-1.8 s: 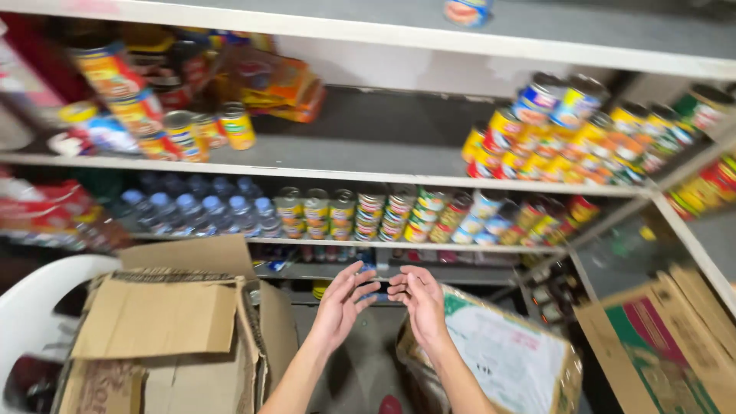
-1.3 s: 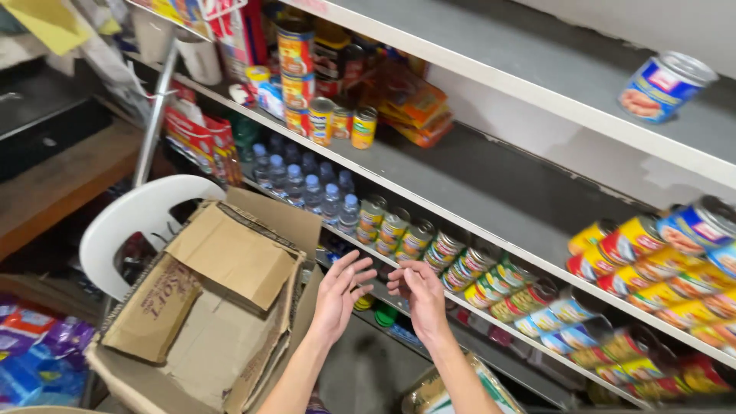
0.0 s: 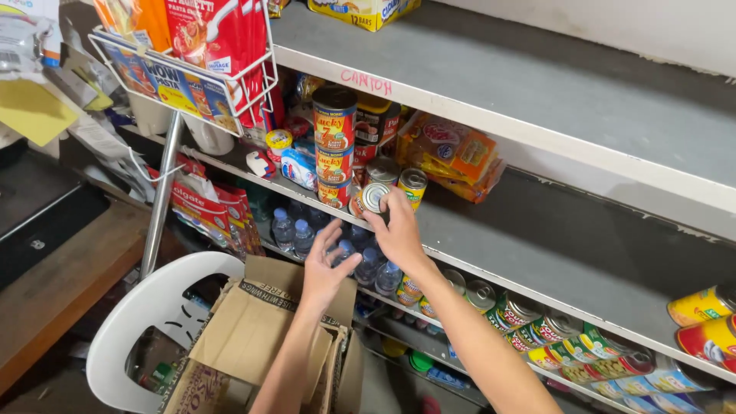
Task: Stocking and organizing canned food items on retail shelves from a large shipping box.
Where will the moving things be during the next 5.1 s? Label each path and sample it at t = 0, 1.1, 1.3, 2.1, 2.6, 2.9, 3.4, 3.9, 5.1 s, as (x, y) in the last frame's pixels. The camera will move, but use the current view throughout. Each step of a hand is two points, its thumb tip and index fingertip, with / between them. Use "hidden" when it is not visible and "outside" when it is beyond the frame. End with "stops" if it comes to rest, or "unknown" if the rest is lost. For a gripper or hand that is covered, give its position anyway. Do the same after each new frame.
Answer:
Argentina can with blue, yellow and orange label: (370, 201) (354, 272) (354, 272) (398, 292) outside outside outside outside outside
yellow San Marino can with green logo: (411, 189) (411, 191) (408, 197) (459, 278) outside outside outside outside outside
left hand: (359, 256)/(338, 221) (337, 247)/(363, 240) (338, 246)/(364, 241) (382, 262)/(409, 286) (531, 359)/(558, 396) outside outside outside outside
right hand: (366, 210)/(386, 204) (402, 197)/(435, 178) (400, 203)/(420, 183) (488, 254)/(448, 252) outside/(607, 413) outside outside outside outside

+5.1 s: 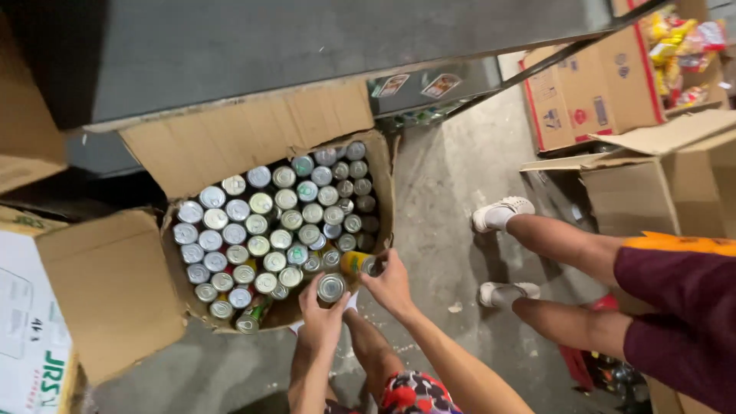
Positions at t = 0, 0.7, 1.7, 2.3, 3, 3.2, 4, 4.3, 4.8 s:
Argentina can with blue, yellow and orange label: (331, 289) (316, 280) (326, 264) (320, 257) stops
yellow San Marino can with green logo: (359, 263) (337, 233) hidden hidden hidden hidden hidden hidden hidden
left hand: (347, 295)/(320, 275) (329, 286)/(305, 274) (332, 274)/(314, 260) (328, 258)/(309, 252) (331, 283)/(319, 261) (328, 288)/(316, 265) (336, 277)/(310, 260) stops
right hand: (361, 276)/(378, 262) (326, 243)/(343, 230) (339, 259)/(341, 260) (333, 257)/(330, 254) (337, 268)/(333, 260) (340, 272)/(336, 264) (331, 255)/(335, 251) (335, 256)/(335, 252) (337, 251)/(339, 254)

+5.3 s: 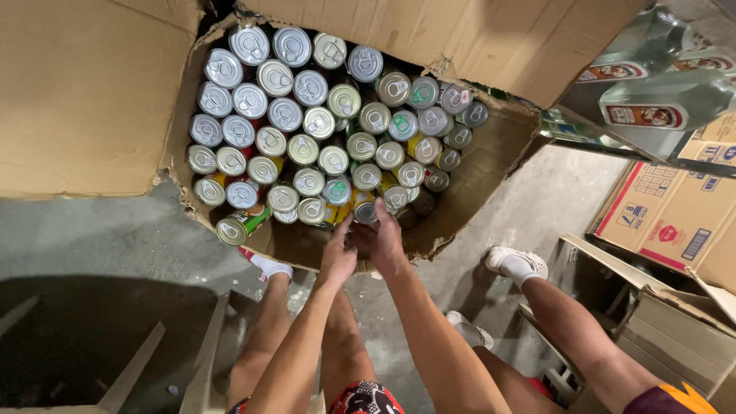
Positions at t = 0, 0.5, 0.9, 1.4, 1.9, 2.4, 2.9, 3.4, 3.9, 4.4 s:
Argentina can with blue, yellow and orange label: (366, 210) (360, 224) (364, 228) (373, 224) (371, 213) hidden hidden hidden hidden hidden
left hand: (353, 248)/(350, 211) (326, 245)/(317, 217) (323, 232)/(317, 217) (318, 237)/(312, 226) (315, 234)/(309, 231) (314, 236)/(306, 233) (313, 234)/(309, 235) (318, 236)/(328, 213) (326, 238)/(327, 212) (316, 283)/(321, 260)
right hand: (380, 203)/(365, 208) (362, 232)/(374, 232) (372, 239)/(370, 238) (362, 238)/(382, 229) (370, 227)/(375, 217) (338, 220)/(368, 211) (345, 214)/(367, 224) (349, 228)/(352, 219) (339, 238)/(340, 224) (351, 277)/(351, 253)

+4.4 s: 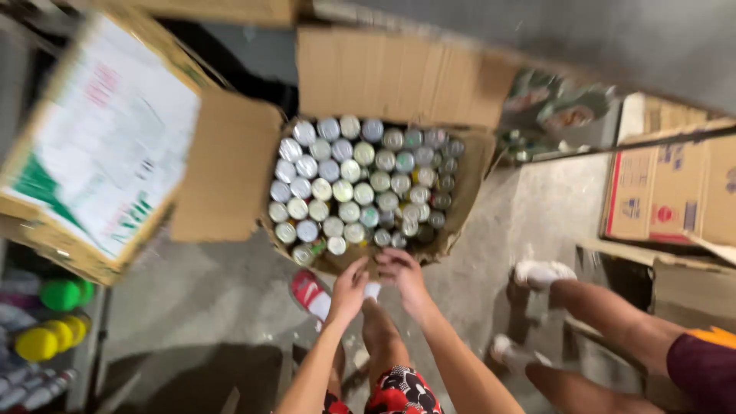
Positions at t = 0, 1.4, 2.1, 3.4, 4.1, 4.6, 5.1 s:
left hand: (366, 273)/(366, 258) outside unknown
right hand: (389, 264)/(386, 249) outside unknown

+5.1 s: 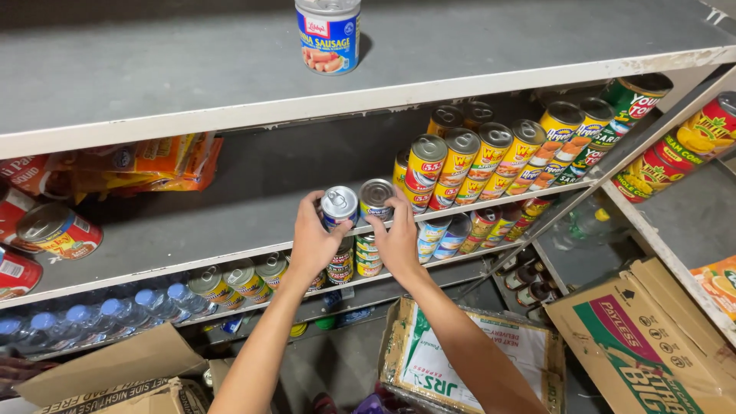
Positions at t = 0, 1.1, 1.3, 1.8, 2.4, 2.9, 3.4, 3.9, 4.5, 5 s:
yellow and red 555 sardines can: (424, 163) (424, 164) (424, 169) (412, 204) (418, 271) (450, 400) outside outside outside outside
yellow and orange corned meat can: (459, 155) (459, 155) (453, 159) (455, 179) (464, 254) (510, 406) outside outside outside outside
left hand: (348, 222)/(320, 194) (444, 172)/(420, 144) (447, 174)/(426, 147) (422, 198)/(411, 195) (402, 257)/(418, 256) (450, 394)/(461, 392) outside outside outside outside
right hand: (368, 219)/(388, 205) (471, 183)/(491, 160) (462, 181)/(486, 143) (461, 194)/(481, 189) (488, 263)/(501, 233) outside/(533, 406) outside outside outside outside

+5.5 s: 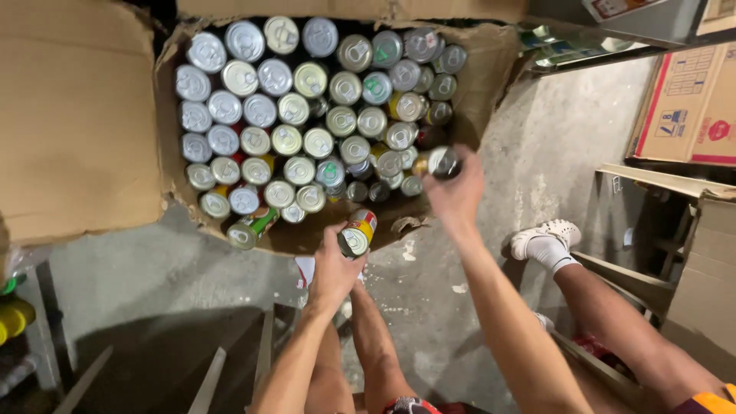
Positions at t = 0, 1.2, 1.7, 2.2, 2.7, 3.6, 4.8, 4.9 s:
yellow and red 555 sardines can: (358, 233) (427, 151) (432, 105) (454, 105) (438, 79) (431, 79) hidden hidden
yellow and orange corned meat can: (437, 163) (460, 78) (456, 95) hidden hidden hidden hidden hidden
left hand: (367, 249)/(343, 224) (435, 165)/(415, 135) (435, 120)/(427, 86) (430, 125)/(445, 81) (413, 132)/(416, 84) (419, 139)/(421, 90) unknown
right hand: (425, 172)/(457, 149) (448, 81)/(468, 55) (450, 90)/(451, 87) (441, 123)/(468, 89) (426, 96)/(447, 77) (430, 98)/(449, 88) (77, 272)/(51, 198) outside

